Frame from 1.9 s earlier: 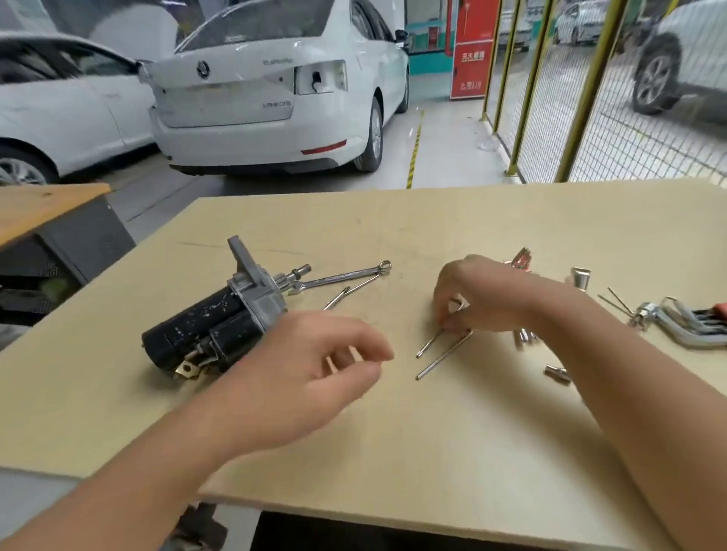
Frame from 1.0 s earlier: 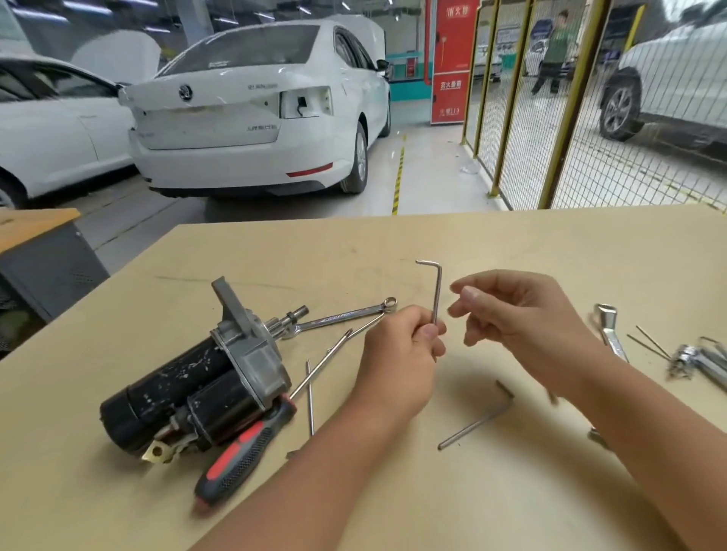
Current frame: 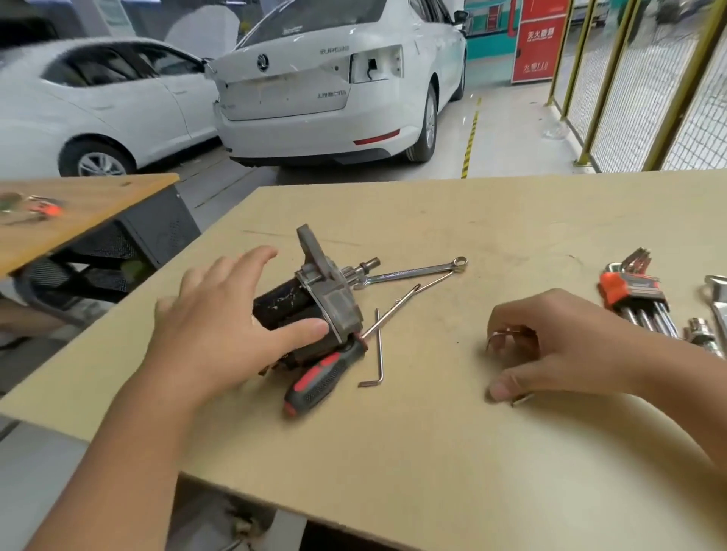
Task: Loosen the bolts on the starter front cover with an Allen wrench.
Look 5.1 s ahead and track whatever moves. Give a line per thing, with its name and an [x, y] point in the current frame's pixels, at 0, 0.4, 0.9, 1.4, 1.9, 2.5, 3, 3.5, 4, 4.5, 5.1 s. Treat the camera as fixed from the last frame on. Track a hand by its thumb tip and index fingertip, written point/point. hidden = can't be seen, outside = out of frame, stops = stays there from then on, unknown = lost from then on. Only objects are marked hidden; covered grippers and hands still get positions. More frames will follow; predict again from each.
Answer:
starter motor: [309, 307] [348, 292] [467, 260] [442, 262] [417, 269] [414, 264] [404, 287] [408, 290] [414, 292] [423, 293] [409, 292]
silver Allen wrench: [501, 333] [459, 351] [454, 360] [498, 341] [542, 285] [553, 231] [518, 264] [483, 297] [497, 262] [506, 261] [504, 263]
silver Allen wrench: [521, 399] [513, 396] [504, 392] [494, 389] [529, 366] stops
silver Allen wrench: [379, 353] [379, 353] [432, 368] [434, 379] [451, 375] stops
red and black screwdriver: [337, 366] [337, 366] [445, 308] [487, 317] [510, 304] [510, 313] stops
left hand: [328, 315]/[284, 255] [360, 296]/[341, 259] [481, 298]/[468, 233] [434, 309]/[457, 242] [408, 325]/[430, 240] [407, 288]/[424, 248] [378, 351]/[415, 258] [411, 272]/[422, 264] [421, 269]/[424, 257] [433, 280]/[441, 278] [412, 265]/[417, 262]
right hand: [488, 394]/[502, 352] [435, 378]/[444, 348] [420, 372]/[437, 317] [463, 368]/[497, 333] [510, 302]/[533, 304] [559, 236]/[543, 269] [566, 233]/[558, 241] [499, 283]/[508, 275] [528, 248]/[555, 257] [536, 245]/[564, 261] [531, 239]/[546, 247]

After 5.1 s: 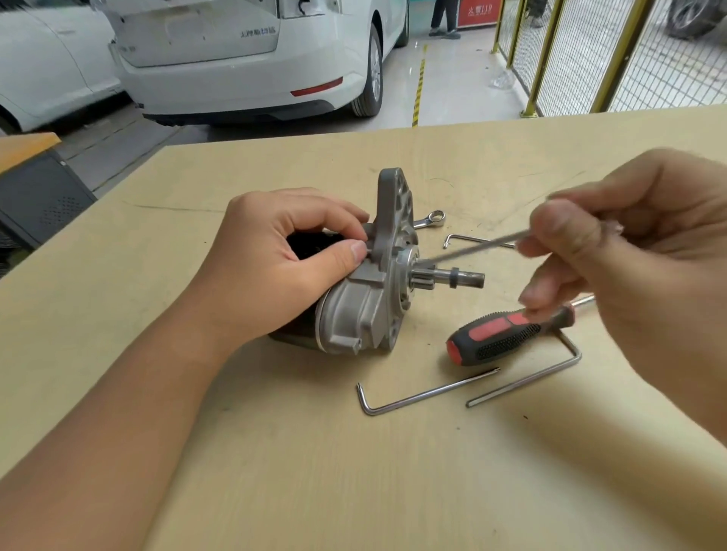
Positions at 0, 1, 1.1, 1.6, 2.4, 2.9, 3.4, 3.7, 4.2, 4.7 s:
starter motor: [354, 290] [355, 290] [355, 291] [354, 291] [353, 290] [371, 314] [382, 304] stops
silver Allen wrench: [500, 242] [461, 263] [457, 263] [452, 271] [455, 260] [488, 276] [488, 249] [483, 264] [497, 260] [480, 282]
left hand: [358, 247]/[365, 241] [362, 245]/[364, 251] [362, 246]/[365, 251] [364, 245]/[366, 251] [361, 242]/[364, 246] [424, 255]/[435, 264] [420, 250]/[432, 249] [417, 249]/[426, 254] [411, 251]/[423, 256] [421, 250]/[441, 233]
right hand: [544, 200]/[566, 213] [486, 270]/[480, 281] [494, 270]/[477, 276] [471, 274]/[456, 291] [469, 268]/[466, 279] [466, 246]/[455, 300] [533, 245]/[578, 279] [505, 257]/[493, 314] [520, 225]/[581, 311] [456, 295]/[529, 308]

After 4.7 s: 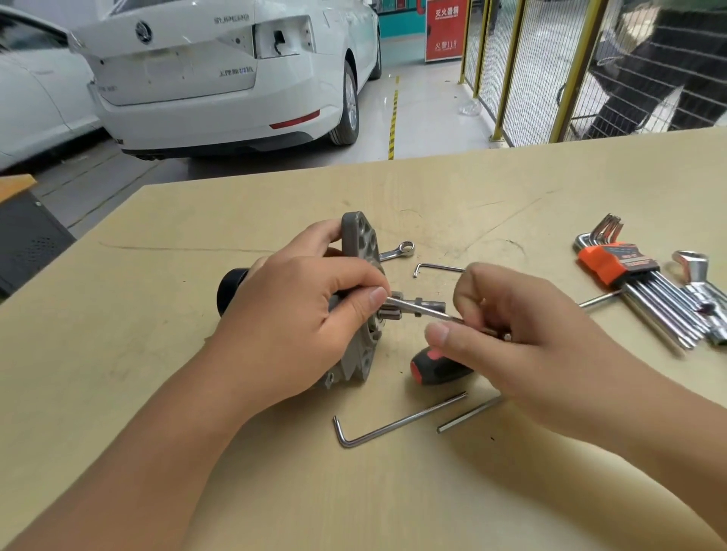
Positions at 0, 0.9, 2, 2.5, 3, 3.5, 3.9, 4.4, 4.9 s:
starter motor: [354, 341] [347, 326] [344, 332] [341, 336] [336, 337] [309, 320] [302, 326] [306, 332] [309, 332]
silver Allen wrench: [437, 315] [437, 263] [435, 272] [432, 283] [399, 288] [374, 285] stops
left hand: [384, 286]/[401, 270] [380, 268]/[395, 277] [373, 281]/[388, 279] [378, 277]/[389, 283] [378, 292]/[379, 274] [295, 272]/[312, 271] [296, 265]/[306, 282] [313, 279]/[321, 281] [316, 288]/[329, 283]
right hand: [416, 328]/[481, 337] [487, 246]/[482, 330] [467, 278]/[464, 278] [475, 275]/[466, 275] [430, 274]/[429, 305] [380, 273]/[407, 287] [410, 276]/[412, 285] [403, 281]/[409, 292] [402, 273]/[404, 296]

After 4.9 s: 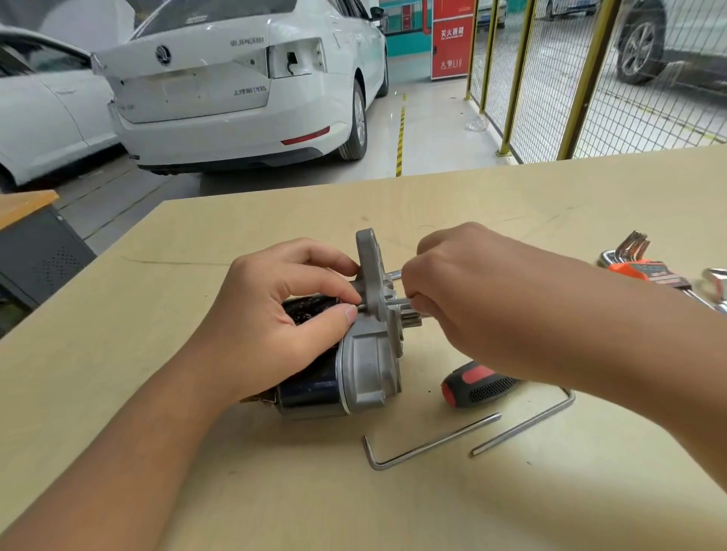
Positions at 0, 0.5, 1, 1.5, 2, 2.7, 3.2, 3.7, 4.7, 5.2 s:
silver Allen wrench: [400, 301] [396, 301] [399, 303] [405, 300] [400, 300] [403, 301] [407, 301] [406, 266] [449, 255] [465, 284]
left hand: [346, 306]/[358, 301] [351, 305]/[357, 307] [353, 305]/[358, 310] [354, 306]/[356, 311] [354, 306]/[357, 311] [354, 306]/[356, 311] [354, 305]/[357, 310] [352, 310]/[356, 310] [354, 319]/[358, 309] [338, 313]/[354, 281]
right hand: [432, 292]/[435, 314] [423, 288]/[431, 308] [425, 290]/[435, 307] [422, 292]/[446, 296] [432, 283]/[432, 300] [428, 286]/[439, 288] [428, 291]/[442, 294] [396, 277]/[438, 301] [427, 208]/[447, 225] [415, 226]/[435, 255]

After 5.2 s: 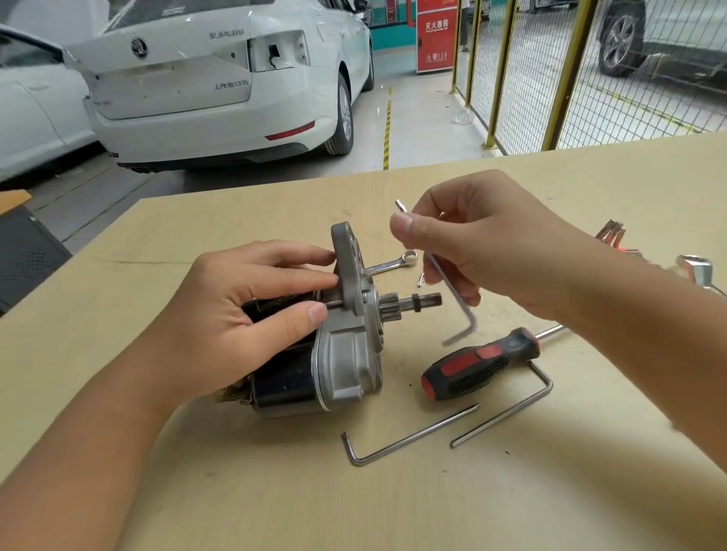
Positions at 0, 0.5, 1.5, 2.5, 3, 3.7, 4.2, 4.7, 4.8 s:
silver Allen wrench: [443, 276] [385, 294] [375, 298] stops
left hand: [315, 309]/[332, 276] [324, 314]/[339, 300] [320, 314]/[337, 299] [322, 315]/[339, 299] [323, 307]/[336, 291] stops
right hand: [391, 218]/[413, 247] [397, 281]/[412, 306] [380, 286]/[400, 304] [388, 287]/[396, 294] [397, 280]/[401, 283] [409, 275]/[417, 291] [398, 282]/[402, 303] [398, 283]/[406, 304] [398, 279]/[408, 295]

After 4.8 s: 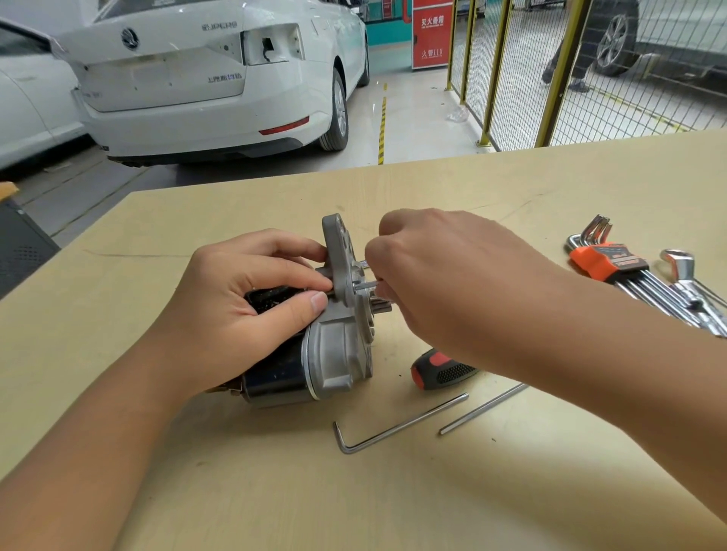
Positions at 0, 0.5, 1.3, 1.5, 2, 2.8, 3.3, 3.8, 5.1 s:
silver Allen wrench: [367, 285] [366, 285] [369, 289] [372, 287] [363, 286] [365, 288] [365, 288] [374, 267] [377, 266]
left hand: [313, 294]/[327, 281] [314, 295]/[327, 283] [314, 295]/[328, 283] [314, 297]/[329, 283] [315, 296]/[327, 282] [315, 295]/[329, 283] [315, 295]/[330, 283] [314, 296]/[328, 284] [313, 312]/[338, 290]
right hand: [388, 271]/[397, 286] [388, 271]/[403, 295] [393, 274]/[400, 281] [384, 274]/[393, 271] [381, 274]/[393, 292] [400, 278]/[397, 286] [395, 280]/[396, 292] [359, 268]/[394, 288] [354, 267]/[404, 292]

